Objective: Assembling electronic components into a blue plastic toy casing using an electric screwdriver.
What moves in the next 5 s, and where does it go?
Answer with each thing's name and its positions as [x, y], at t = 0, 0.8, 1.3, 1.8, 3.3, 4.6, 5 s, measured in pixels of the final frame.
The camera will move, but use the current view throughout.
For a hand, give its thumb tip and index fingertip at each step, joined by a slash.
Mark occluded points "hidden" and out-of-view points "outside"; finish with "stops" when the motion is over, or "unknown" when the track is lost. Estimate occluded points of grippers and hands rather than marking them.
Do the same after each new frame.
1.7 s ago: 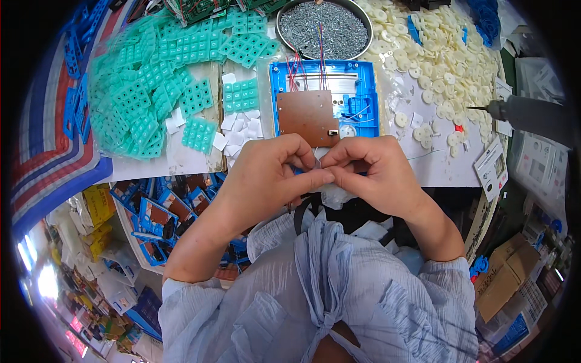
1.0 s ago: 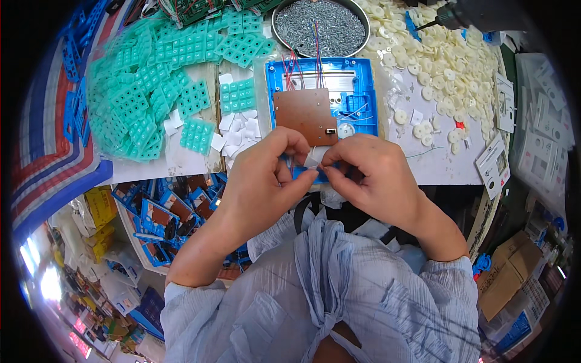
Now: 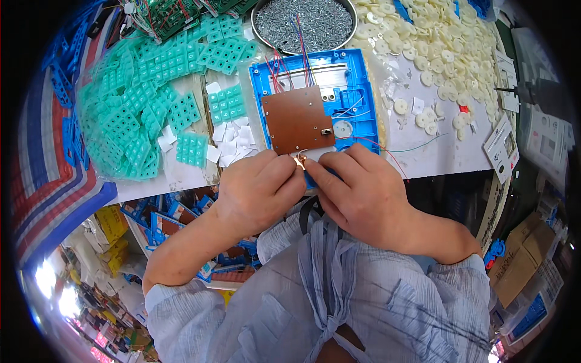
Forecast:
left hand: [290, 185]/[294, 177] [288, 169]/[285, 163] [281, 202]/[272, 200] [253, 126]/[261, 140] [286, 181]/[289, 158] [283, 203]/[295, 172] [337, 211]/[358, 180]
right hand: [328, 194]/[312, 160] [328, 191]/[312, 157] [327, 193]/[308, 157] [330, 192]/[300, 158] [356, 134]/[361, 125] [369, 184]/[369, 174] [373, 180]/[368, 172]

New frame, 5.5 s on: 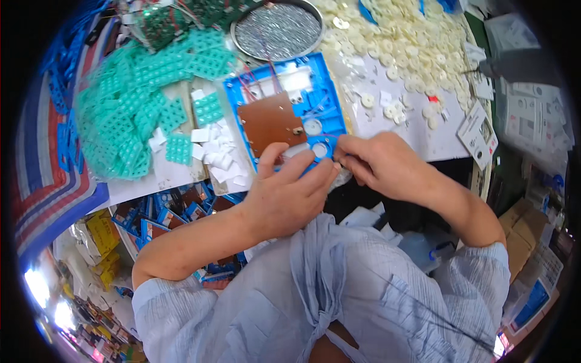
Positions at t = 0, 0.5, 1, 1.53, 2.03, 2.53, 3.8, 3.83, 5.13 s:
yellow and purple wires with small black switch: [271, 62] [271, 62] [271, 62] [273, 126] [273, 125] [258, 95] [280, 119] [280, 120] [252, 111]
red and blue wires with small connector: [249, 84] [249, 84] [249, 84] [249, 84] [250, 71] [245, 68] [289, 116] [288, 117] [283, 124]
left hand: [317, 194]/[333, 168] [280, 193]/[283, 184] unknown
right hand: [342, 161]/[344, 155] [367, 163]/[359, 131] [312, 94]/[316, 76] [289, 129]/[291, 119] [290, 137]/[288, 129] [262, 55]/[255, 45] [315, 136]/[316, 128] [315, 136]/[316, 128] [325, 108]/[316, 98]

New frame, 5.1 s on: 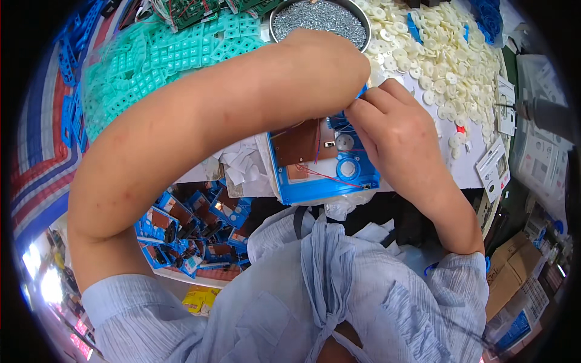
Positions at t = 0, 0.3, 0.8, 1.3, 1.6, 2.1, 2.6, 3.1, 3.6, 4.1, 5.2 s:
yellow and purple wires with small black switch: [292, 127] [292, 127] [292, 127] hidden hidden hidden hidden [289, 81] [299, 79] [307, 87] [322, 99]
red and blue wires with small connector: [319, 138] [321, 131] [323, 129] [304, 135] [301, 134] [301, 120] [302, 106] [298, 105] [298, 105] [298, 105] hidden
left hand: [324, 96]/[324, 85] [327, 98]/[320, 92] [320, 97]/[318, 91] [321, 94]/[314, 93] [315, 99]/[307, 97] [325, 101]/[323, 91] [189, 34]/[186, 35] [281, 78]/[270, 71] [300, 93]/[296, 86] [304, 101]/[302, 94] [317, 110]/[313, 101]
right hand: [361, 126]/[354, 113] [342, 111]/[344, 102] [347, 120]/[344, 109] [359, 140]/[346, 120] [359, 136]/[339, 113] [348, 137]/[336, 106] [350, 149]/[338, 114] [293, 63]/[289, 53] [321, 78]/[318, 75] [341, 107]/[333, 84] [337, 171]/[332, 123]

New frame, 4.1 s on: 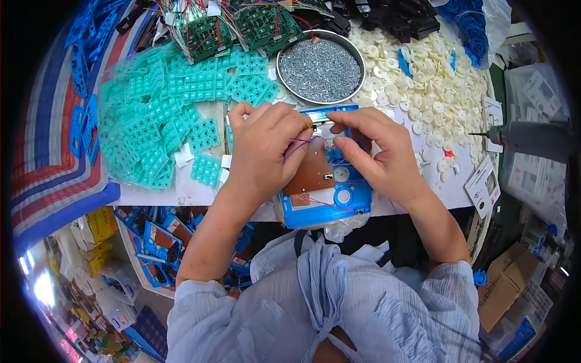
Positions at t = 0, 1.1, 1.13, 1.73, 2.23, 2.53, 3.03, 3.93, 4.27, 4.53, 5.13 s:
yellow and purple wires with small black switch: [310, 125] [322, 135] [322, 136] [326, 144] [323, 145] [315, 146] [303, 147] [288, 128] [283, 125] [293, 132] [281, 169]
long black plastic housing: hidden hidden hidden hidden hidden hidden [399, 56] [324, 140] [313, 144] [317, 143] [319, 148]
left hand: [307, 136]/[305, 130] [317, 144]/[314, 136] [317, 145]/[313, 137] [315, 150]/[318, 141] [312, 152]/[316, 143] [311, 159]/[316, 151] [293, 150]/[293, 142] [280, 138]/[278, 134] [273, 136]/[272, 131] [282, 141]/[281, 135] [292, 134]/[288, 128]
right hand: [339, 142]/[332, 121] [335, 198]/[331, 156] [342, 186]/[339, 146] [354, 154]/[333, 120] [377, 122]/[371, 69] [398, 49]/[424, 17] [426, 60]/[427, 53] [341, 155]/[335, 122] [339, 153]/[327, 125] [334, 154]/[328, 123] [336, 160]/[332, 128]

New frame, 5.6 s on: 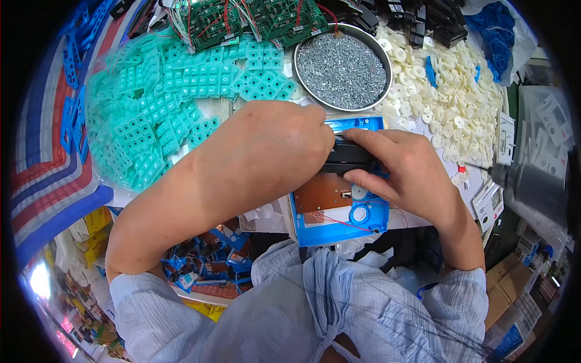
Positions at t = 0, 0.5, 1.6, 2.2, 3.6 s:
long black plastic housing: [338, 157] [328, 156] [326, 157] [326, 153] [336, 152]
dark gray electric screwdriver: [539, 189] [539, 189] [539, 189] [543, 108] [495, 202]
left hand: [304, 151]/[303, 144] [303, 160]/[310, 141] [337, 73]/[330, 68] [359, 67]/[351, 61] [308, 171]/[309, 142]
right hand: [355, 175]/[351, 135] [352, 174]/[343, 149] [354, 176]/[347, 123] [549, 104]/[533, 58] [511, 276]/[496, 166]

